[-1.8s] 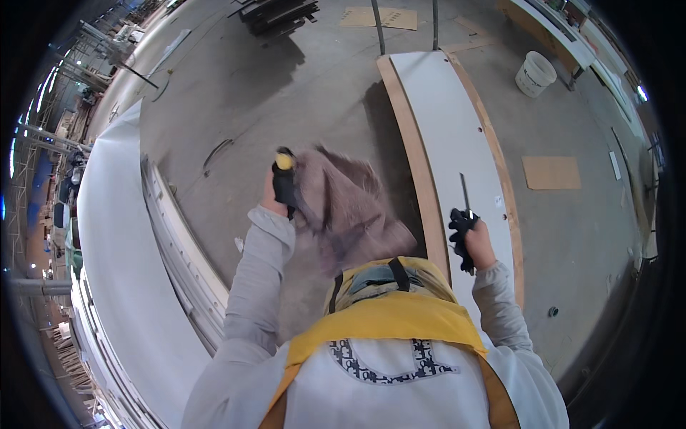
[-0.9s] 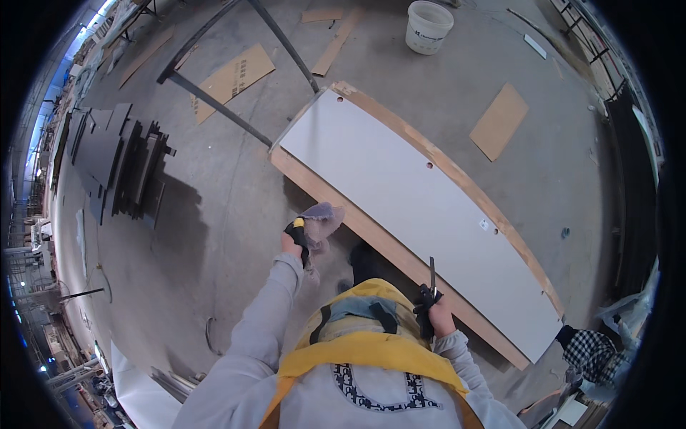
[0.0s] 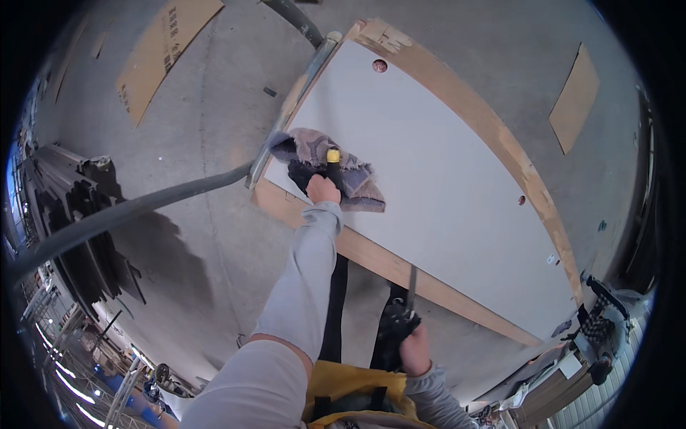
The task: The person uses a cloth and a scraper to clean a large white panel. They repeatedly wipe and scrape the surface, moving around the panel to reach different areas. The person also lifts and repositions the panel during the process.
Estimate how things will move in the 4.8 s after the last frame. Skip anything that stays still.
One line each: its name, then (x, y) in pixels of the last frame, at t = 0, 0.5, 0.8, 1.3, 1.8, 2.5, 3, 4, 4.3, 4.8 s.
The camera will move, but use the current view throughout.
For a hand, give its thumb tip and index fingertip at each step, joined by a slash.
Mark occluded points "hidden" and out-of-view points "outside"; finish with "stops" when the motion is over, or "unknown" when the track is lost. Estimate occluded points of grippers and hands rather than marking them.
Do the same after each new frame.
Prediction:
frayed purple-brown cloth: (338, 169) (359, 97) (478, 174) (528, 267) (493, 310) (491, 309) (479, 301) (481, 299) (472, 287) (468, 259)
metal scraper blade: (412, 290) (415, 274) (455, 307) (478, 339) (506, 320) (510, 307) (492, 299) (485, 296) (492, 304) (479, 275)
left hand: (324, 177)/(319, 183) (351, 105)/(350, 93) (464, 175)/(463, 174) (533, 265)/(532, 256) (496, 303)/(497, 301) (491, 305)/(492, 302) (482, 293)/(482, 294) (484, 289)/(484, 287) (472, 278)/(475, 277) (461, 261)/(475, 255)
right hand: (396, 319)/(391, 311) (401, 298)/(390, 294) (445, 321)/(435, 316) (475, 345)/(473, 338) (495, 327)/(499, 324) (502, 315)/(504, 313) (481, 310)/(483, 311) (475, 310)/(476, 311) (482, 312)/(483, 310) (470, 292)/(471, 291)

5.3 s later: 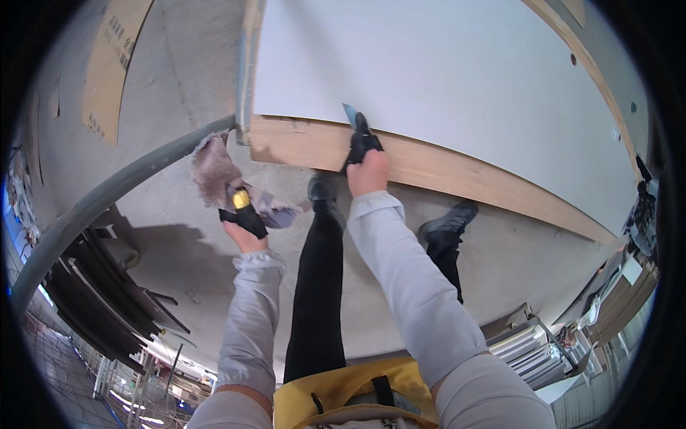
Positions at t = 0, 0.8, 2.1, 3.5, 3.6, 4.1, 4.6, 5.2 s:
frayed purple-brown cloth: (228, 182) (260, 181) (588, 190) (607, 115) (604, 113) (608, 115) (605, 113) (578, 73)
metal scraper blade: (353, 118) (240, 166) (592, 196) (609, 130) (609, 129) (602, 121) stops
left hand: (238, 194)/(234, 185) (254, 205)/(242, 193) (570, 187)/(567, 181) (590, 119)/(587, 111) (586, 118)/(583, 112) (591, 115)/(589, 108) (589, 118)/(585, 110) (552, 77)/(549, 70)
right hand: (355, 163)/(360, 161) (281, 192)/(273, 176) (584, 206)/(585, 202) (602, 140)/(601, 141) (603, 140)/(601, 140) (599, 142)/(598, 142) (597, 138)/(597, 139) (598, 134)/(597, 134)

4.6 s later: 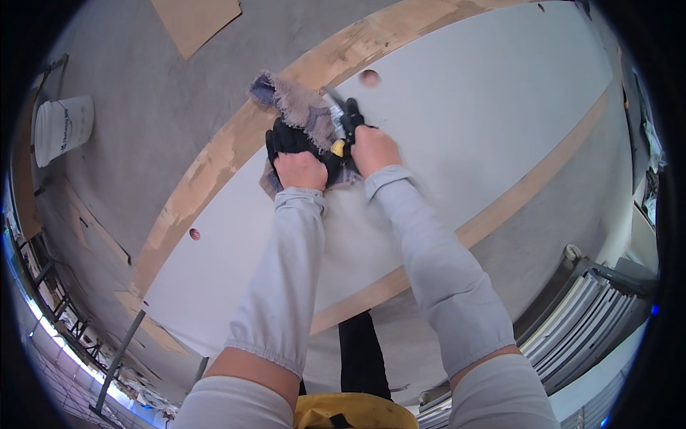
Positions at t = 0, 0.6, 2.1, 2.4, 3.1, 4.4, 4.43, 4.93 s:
frayed purple-brown cloth: (303, 120) (228, 184) (166, 265) (163, 269) (168, 263) (140, 330) (140, 330) (171, 269)
metal scraper blade: (338, 100) (347, 92) (218, 208) (205, 237) (214, 211) (208, 244) (210, 244) (214, 215)
left hand: (318, 149)/(302, 152) (240, 209)/(233, 209) (187, 271)/(187, 274) (182, 269)/(179, 271) (192, 270)/(184, 270) (141, 347)/(131, 334) (140, 348)/(130, 334) (192, 291)/(187, 285)
right hand: (358, 140)/(364, 137) (352, 135)/(358, 131) (234, 240)/(238, 237) (231, 254)/(235, 250) (226, 241)/(231, 237) (226, 270)/(229, 267) (227, 269)/(231, 267) (229, 240)/(234, 233)

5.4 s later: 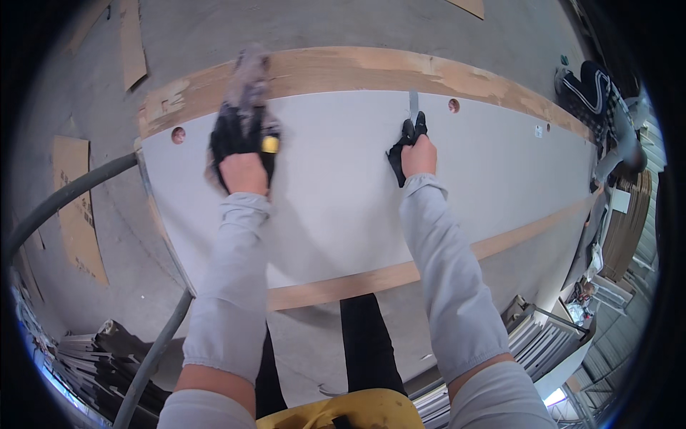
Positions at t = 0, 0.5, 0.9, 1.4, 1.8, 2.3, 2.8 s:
frayed purple-brown cloth: (247, 109) (159, 168) (172, 171) (176, 169) (163, 169) (160, 170) (145, 210)
metal scraper blade: (414, 109) (339, 111) (230, 133) (208, 137) (172, 152) (181, 144) (165, 150)
left hand: (250, 154)/(249, 157) (181, 196)/(173, 187) (189, 205)/(186, 198) (195, 208)/(199, 213) (185, 206)/(186, 203) (187, 202)/(177, 190) (157, 237)/(133, 225)
right hand: (410, 144)/(413, 145) (334, 154)/(339, 153) (233, 182)/(240, 179) (215, 185)/(219, 183) (193, 186)/(198, 183) (200, 182)/(203, 180) (192, 178)/(195, 175)

